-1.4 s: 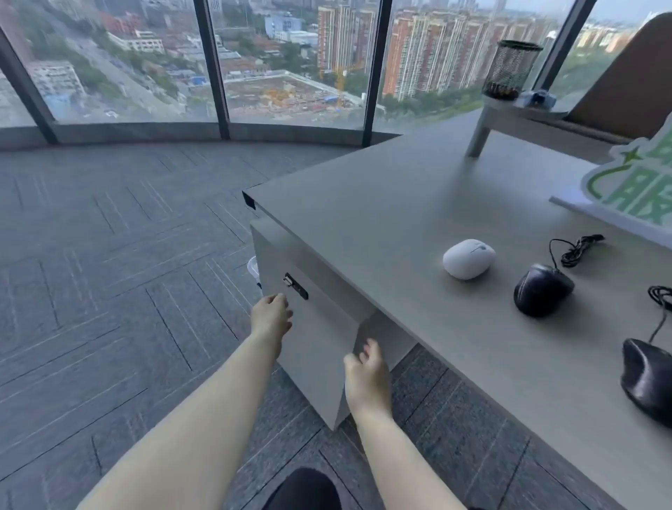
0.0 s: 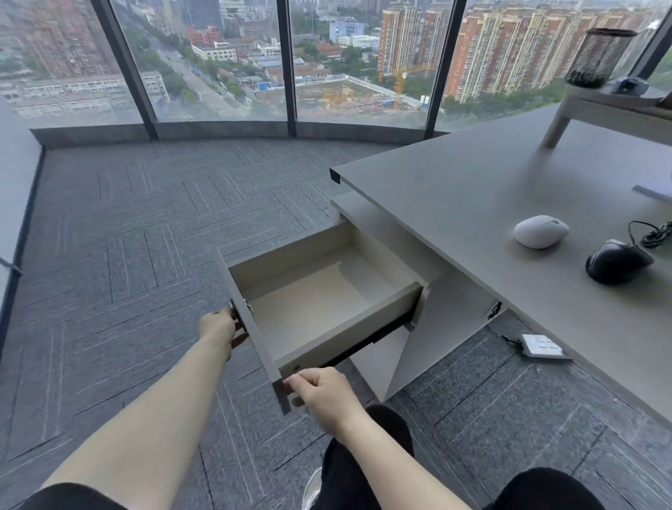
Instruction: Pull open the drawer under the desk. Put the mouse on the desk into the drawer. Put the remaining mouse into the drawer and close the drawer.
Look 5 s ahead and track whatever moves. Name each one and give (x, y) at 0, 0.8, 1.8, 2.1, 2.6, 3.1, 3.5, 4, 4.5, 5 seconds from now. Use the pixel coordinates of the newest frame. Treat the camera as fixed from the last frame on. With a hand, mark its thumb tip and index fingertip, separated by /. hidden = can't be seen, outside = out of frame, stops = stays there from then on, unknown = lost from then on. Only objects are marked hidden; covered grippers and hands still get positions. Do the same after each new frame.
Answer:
white wireless mouse: (541, 231) (541, 231) (393, 189) (275, 241) (297, 287) (295, 297) (294, 305) stops
black wired mouse: (617, 262) (617, 262) (552, 160) (394, 199) (349, 284) (348, 308) (351, 303) stops
black wired mouse: outside outside outside outside outside outside outside outside (654, 188) (297, 194)
white wireless mouse: hidden outside outside outside outside outside outside outside outside (375, 242)
left hand: (233, 310)/(241, 310) (483, 224)/(482, 211) (408, 202)/(374, 171) (292, 246)/(260, 237) (305, 286)/(282, 275) (308, 273)/(296, 264) (524, 246)/(527, 232) outside outside/(643, 159) (312, 210)/(288, 180)
right hand: (289, 376)/(290, 397) (596, 261)/(595, 237) (552, 172)/(565, 124) (391, 207)/(394, 173) (346, 289)/(343, 270) (351, 270)/(351, 263) (627, 232)/(605, 220) outside outside (365, 253)/(375, 226)

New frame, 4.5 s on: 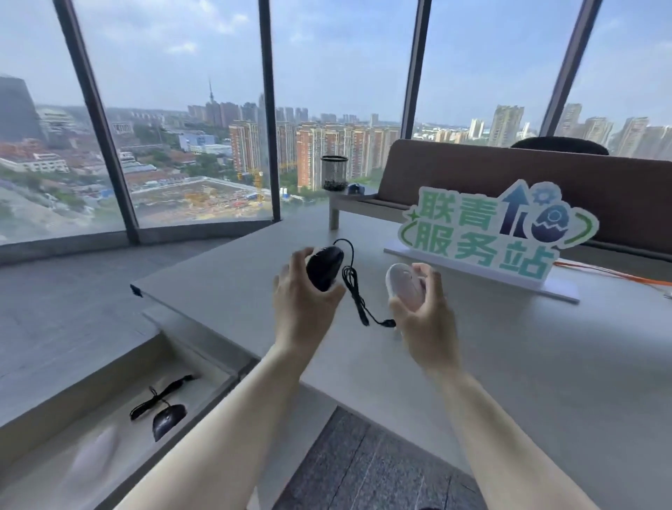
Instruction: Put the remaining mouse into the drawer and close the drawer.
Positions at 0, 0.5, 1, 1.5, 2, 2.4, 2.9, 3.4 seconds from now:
grey cabinet drawer: (116, 431) (116, 431) (116, 431) (116, 431) (116, 431) (116, 442) (159, 408) (192, 376)
black wired mouse: (324, 267) (34, 334) (37, 440) (49, 481) (30, 509) stops
white wireless mouse: (404, 286) (132, 358) (125, 422) (120, 469) (112, 464) (112, 464) (112, 464) hidden
left hand: (336, 282)/(314, 251) (55, 345)/(22, 321) (47, 450)/(38, 426) (81, 483)/(44, 472) outside outside (73, 467)/(97, 452) (171, 391)/(180, 385)
right hand: (392, 293)/(409, 265) (133, 370)/(149, 338) (108, 459)/(133, 426) (122, 437)/(131, 426) outside outside (107, 499)/(137, 478) (205, 412)/(250, 384)

